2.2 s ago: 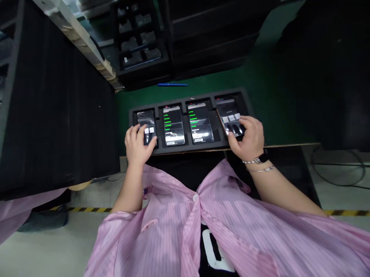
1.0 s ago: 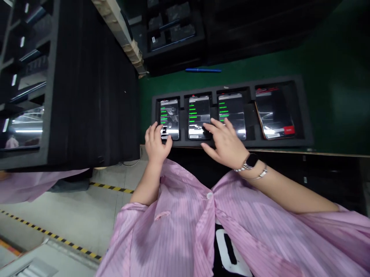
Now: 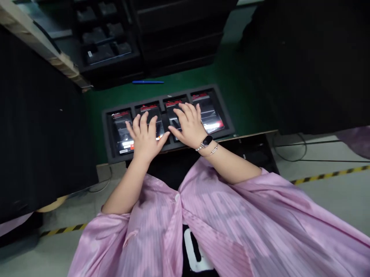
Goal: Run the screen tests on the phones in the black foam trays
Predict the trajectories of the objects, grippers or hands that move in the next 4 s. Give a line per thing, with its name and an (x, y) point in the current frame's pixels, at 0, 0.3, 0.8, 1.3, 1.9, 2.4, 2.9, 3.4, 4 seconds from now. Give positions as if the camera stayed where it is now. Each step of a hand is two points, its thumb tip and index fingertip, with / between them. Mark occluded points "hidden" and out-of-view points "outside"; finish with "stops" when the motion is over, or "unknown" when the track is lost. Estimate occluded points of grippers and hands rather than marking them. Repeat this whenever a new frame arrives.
left hand: (170, 132)/(157, 116) (169, 133)/(162, 124) (141, 132)/(126, 116) (138, 135)/(124, 126) (136, 133)/(131, 131) (135, 132)/(129, 130) (124, 128)/(124, 128) (136, 141)/(135, 140) (132, 155)/(123, 146)
right hand: (170, 127)/(175, 110) (171, 128)/(174, 121) (198, 119)/(200, 112) (200, 120)/(206, 117) (202, 116)/(206, 118) (204, 113)/(206, 114) (206, 113)/(207, 111) (209, 114)/(208, 113) (190, 148)/(192, 131)

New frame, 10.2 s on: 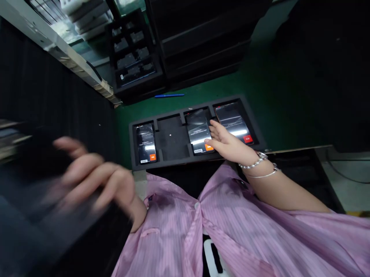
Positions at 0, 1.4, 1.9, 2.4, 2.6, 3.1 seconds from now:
black smartphone: (38, 169) (174, 138) stops
left hand: (87, 159)/(94, 131) (163, 165)/(152, 154) (150, 167)/(138, 156) stops
right hand: (204, 140)/(208, 120) (205, 165)/(202, 148) (228, 159)/(248, 138) (229, 158)/(234, 140) (246, 154)/(254, 134) (248, 161)/(244, 161)

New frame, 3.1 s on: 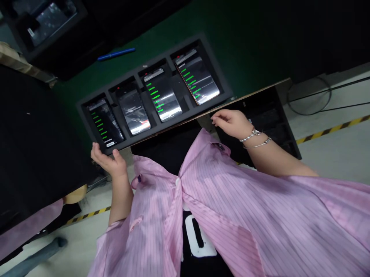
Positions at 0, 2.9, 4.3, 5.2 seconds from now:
left hand: (116, 151)/(96, 143) (133, 141)/(126, 132) (135, 126)/(126, 118) (134, 123)/(122, 113)

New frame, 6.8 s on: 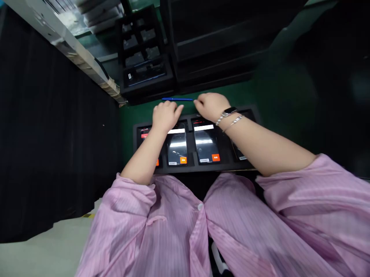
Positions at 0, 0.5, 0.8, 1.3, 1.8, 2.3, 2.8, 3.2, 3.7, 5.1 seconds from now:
black smartphone: (146, 140) (146, 140) (146, 140) (146, 140) (146, 140) (146, 140) (143, 141) (151, 150) (152, 147) (152, 147)
black smartphone: (177, 144) (177, 144) (177, 144) (177, 144) (177, 144) (177, 144) (175, 136) (179, 146) stops
black smartphone: (206, 142) (206, 142) (206, 142) (206, 142) (206, 142) (206, 142) (215, 136) (209, 145) (210, 142) (210, 142)
orange-edged smartphone: (241, 148) (241, 148) (241, 148) (241, 148) (241, 148) (241, 148) (272, 137) (246, 143) (246, 138) (246, 138)
left hand: (180, 107)/(174, 111) (152, 132)/(149, 121) (144, 157)/(137, 146) (147, 157)/(139, 147) (148, 160)/(143, 153) (146, 161)/(138, 151) (117, 174)/(108, 157) (151, 179)/(137, 165) (177, 177)/(171, 163) (161, 162)/(150, 148)
right hand: (197, 102)/(201, 107) (250, 116)/(246, 108) (262, 149)/(254, 142) (231, 157)/(224, 153) (184, 163)/(181, 154) (227, 157)/(232, 143) unknown

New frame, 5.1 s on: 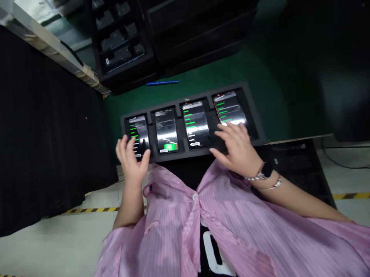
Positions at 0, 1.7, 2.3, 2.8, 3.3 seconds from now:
black foam tray with four slots: (181, 126) (189, 126) (183, 140) (188, 129) (187, 135)
black smartphone: (139, 135) (124, 138) (126, 144) (144, 139) (142, 141)
black smartphone: (166, 131) (166, 130) (165, 140) (172, 132) (171, 136)
black smartphone: (197, 124) (212, 120) (203, 136) (209, 123) (206, 129)
orange-edged smartphone: (230, 113) (280, 102) (243, 125) (281, 101) (260, 112)
left hand: (149, 150)/(135, 137) (117, 170)/(106, 154) (88, 173)/(94, 157) (129, 158)/(126, 149) (128, 159)/(125, 150)
right hand: (211, 148)/(213, 133) (319, 137)/(337, 113) (279, 136)/(279, 120) unknown

